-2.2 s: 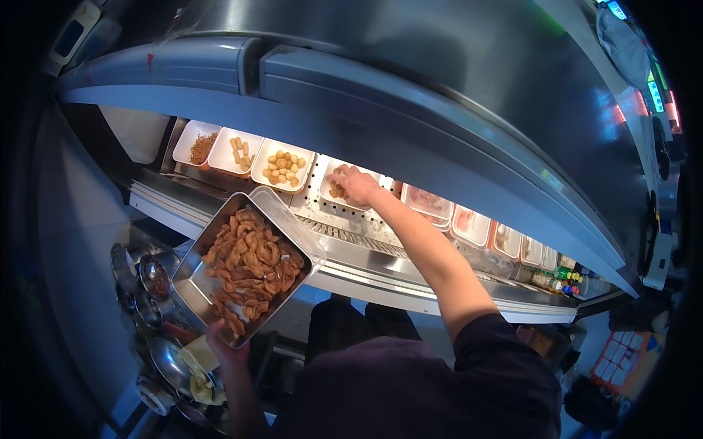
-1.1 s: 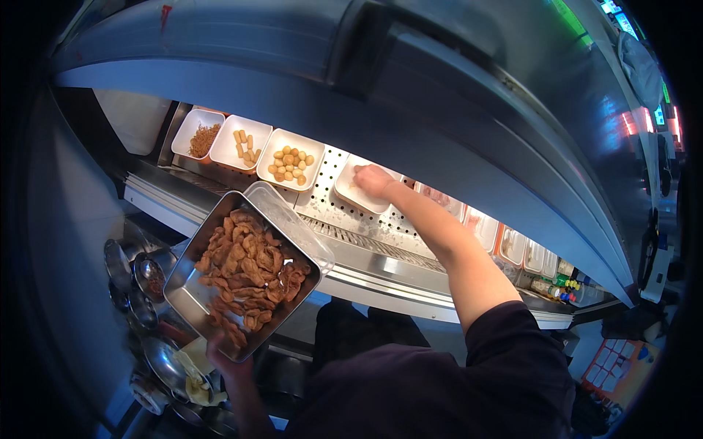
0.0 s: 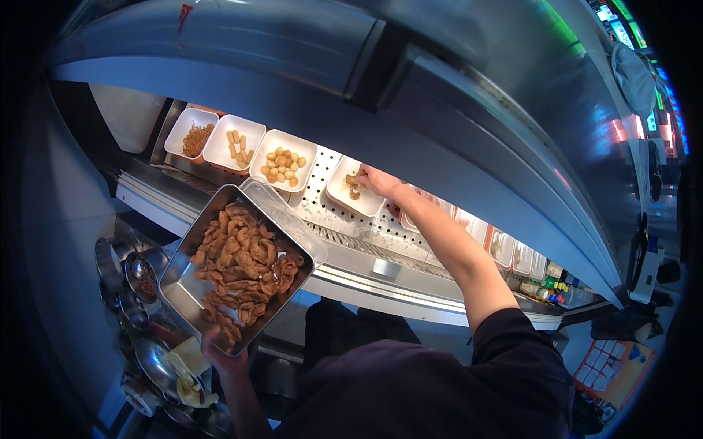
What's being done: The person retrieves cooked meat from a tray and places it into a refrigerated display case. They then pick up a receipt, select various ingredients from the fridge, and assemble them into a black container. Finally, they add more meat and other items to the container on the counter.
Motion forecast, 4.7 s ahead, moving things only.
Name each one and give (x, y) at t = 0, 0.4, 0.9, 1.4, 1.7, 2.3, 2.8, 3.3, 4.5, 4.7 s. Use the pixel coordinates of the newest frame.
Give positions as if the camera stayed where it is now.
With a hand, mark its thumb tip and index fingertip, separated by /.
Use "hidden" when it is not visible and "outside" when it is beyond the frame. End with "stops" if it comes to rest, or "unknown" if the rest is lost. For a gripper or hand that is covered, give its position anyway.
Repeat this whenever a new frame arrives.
metal tray of cooked meat: (236, 269) (235, 270) (235, 269) (236, 268) (236, 267) (237, 265) (237, 265) (237, 266) (288, 256) (277, 255)
left hand: (217, 331)/(210, 317) (218, 333)/(208, 319) (213, 333)/(208, 319) (215, 331)/(211, 317) (212, 331)/(214, 313) (220, 329)/(208, 314) (212, 326)/(212, 312) (223, 331)/(212, 314) (261, 302)/(261, 293) (250, 302)/(249, 301)
right hand: (361, 179)/(361, 177) (366, 186)/(364, 181) (359, 183)/(349, 176) (358, 183)/(351, 173) (361, 185)/(360, 175) (362, 182)/(369, 180) (363, 181)/(371, 184) (367, 179)/(368, 170) (288, 261)/(281, 236) (293, 248)/(288, 232)

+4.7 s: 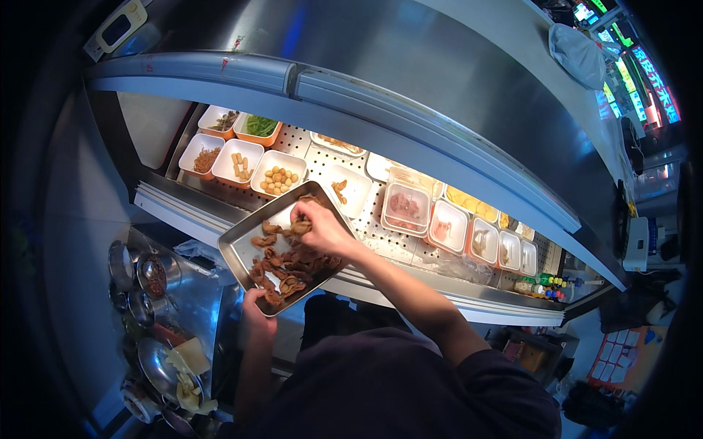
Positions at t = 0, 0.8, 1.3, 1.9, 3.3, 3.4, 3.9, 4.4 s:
metal tray of cooked meat: (286, 248) (259, 266) (262, 263) (276, 249) (263, 259) (263, 259) (269, 257) (263, 252)
small clear square lid: (406, 206) (406, 206) (406, 206) (406, 206) (406, 206) (406, 206) (404, 208) (346, 189)
first handful of cooked meat: (300, 227) (342, 199) (340, 198) (338, 197) hidden hidden hidden hidden
second handful of cooked meat: hidden hidden hidden (296, 227) (339, 198) (339, 198) (339, 198) hidden
left hand: (260, 291)/(260, 290) (238, 318)/(243, 307) (242, 314)/(247, 306) (254, 294)/(254, 293) (241, 308)/(243, 310) (242, 307)/(244, 309) (238, 305)/(249, 292) (235, 301)/(239, 302)
right hand: (302, 233)/(298, 219) (354, 201)/(347, 201) (317, 201)/(319, 196) (298, 233)/(290, 217) (348, 181)/(356, 185) (350, 179)/(357, 184) (404, 218)/(406, 205) (347, 212)/(348, 209)

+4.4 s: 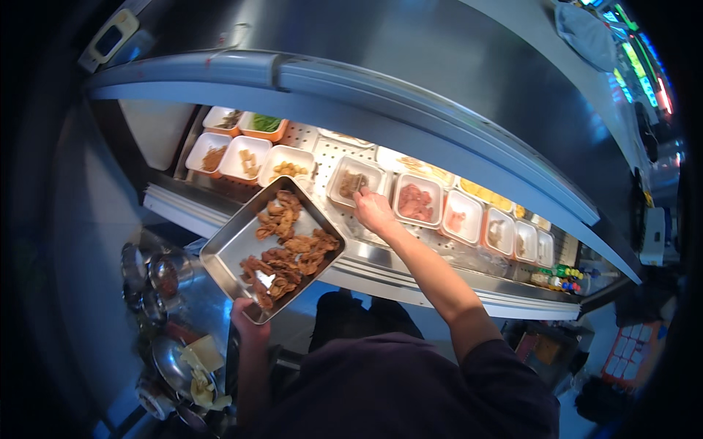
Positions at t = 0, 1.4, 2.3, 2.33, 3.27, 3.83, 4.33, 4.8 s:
metal tray of cooked meat: (272, 249) (535, 362) (550, 409) (551, 409) outside outside outside outside
large clear tray lid: hidden (536, 361) (552, 411) (552, 411) outside hidden outside outside
white square bowl for cooked meat: (355, 184) (514, 315) hidden hidden hidden hidden hidden hidden
small clear square lid: (356, 182) (516, 313) hidden hidden hidden hidden hidden hidden
left hand: (245, 299)/(249, 300) (537, 326)/(525, 335) (560, 388)/(558, 385) (561, 389)/(559, 386) outside outside outside outside
right hand: (359, 206)/(360, 202) (533, 381)/(534, 374) (540, 432)/(535, 425) (540, 432)/(534, 425) outside outside outside outside

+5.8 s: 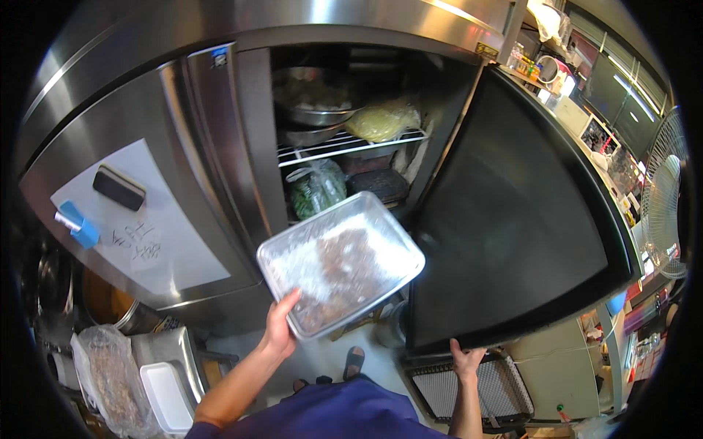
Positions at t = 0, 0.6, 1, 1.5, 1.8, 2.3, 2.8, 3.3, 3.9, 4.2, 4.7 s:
metal tray of cooked meat: (341, 266) (367, 73) (396, 71) hidden hidden hidden hidden hidden hidden hidden hidden
steel refrigerator door: (516, 225) (529, 225) (535, 237) (423, 148) hidden hidden hidden hidden hidden hidden hidden
left hand: (295, 291)/(304, 284) (380, 59)/(381, 68) (408, 81)/(412, 86) (308, 338)/(305, 339) (373, 343)/(369, 345) (472, 433)/(470, 430) unknown
right hand: (449, 341)/(463, 332) (461, 364)/(470, 352) (457, 365)/(464, 355) (393, 373)/(409, 357) outside unknown

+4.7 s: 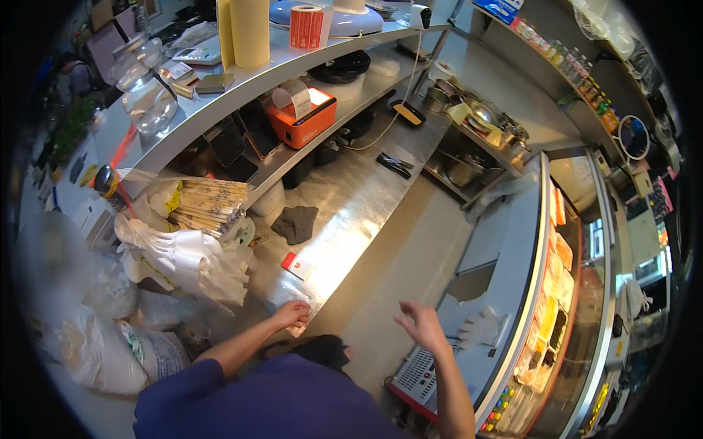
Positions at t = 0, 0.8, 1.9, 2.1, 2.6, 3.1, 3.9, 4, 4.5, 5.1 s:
long paper receipt: (294, 98) (332, 89) (493, 160) (514, 163) (537, 168) (530, 167) (552, 187) (554, 191) (569, 197) (573, 202)
left hand: (310, 311)/(312, 310) (325, 244)/(321, 240) (487, 183)/(492, 179) (507, 185)/(508, 183) (532, 184)/(532, 184) (518, 171)/(519, 169) (557, 184)/(559, 188) (559, 190)/(562, 189) (560, 183)/(557, 191) (577, 185)/(578, 195)
right hand: (399, 319)/(404, 305) (346, 107)/(335, 82) (511, 135)/(508, 135) (531, 140)/(529, 141) (556, 149)/(554, 150) (551, 155)/(551, 156) (564, 176)/(564, 177) (567, 180)/(567, 181) (590, 196)/(591, 196) (567, 222)/(564, 226)

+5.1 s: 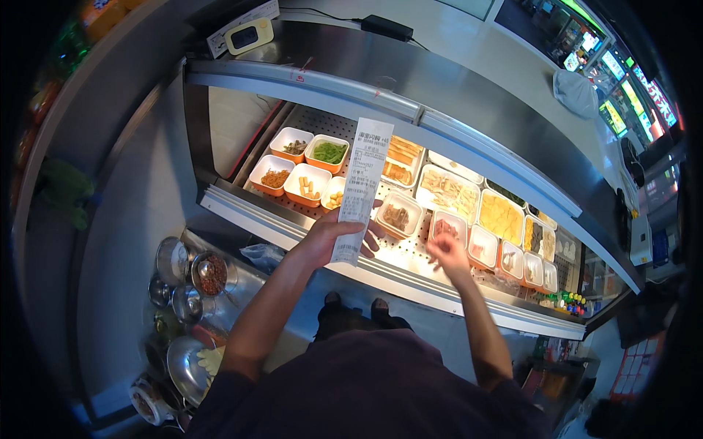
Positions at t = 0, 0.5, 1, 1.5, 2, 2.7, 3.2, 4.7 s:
long paper receipt: (361, 191) (358, 172) (357, 173) (354, 172) (363, 173) (343, 165) stops
left hand: (362, 227)/(375, 205) (359, 193)/(374, 176) (357, 201)/(374, 184) (351, 207)/(366, 194) (360, 208)/(371, 199) (306, 328)/(300, 318) outside outside
right hand: (429, 245)/(429, 245) (427, 289)/(429, 290) (403, 192)/(407, 179) (376, 156)/(382, 143) (385, 159)/(392, 146) (335, 315)/(336, 311) (350, 387)/(336, 384) outside

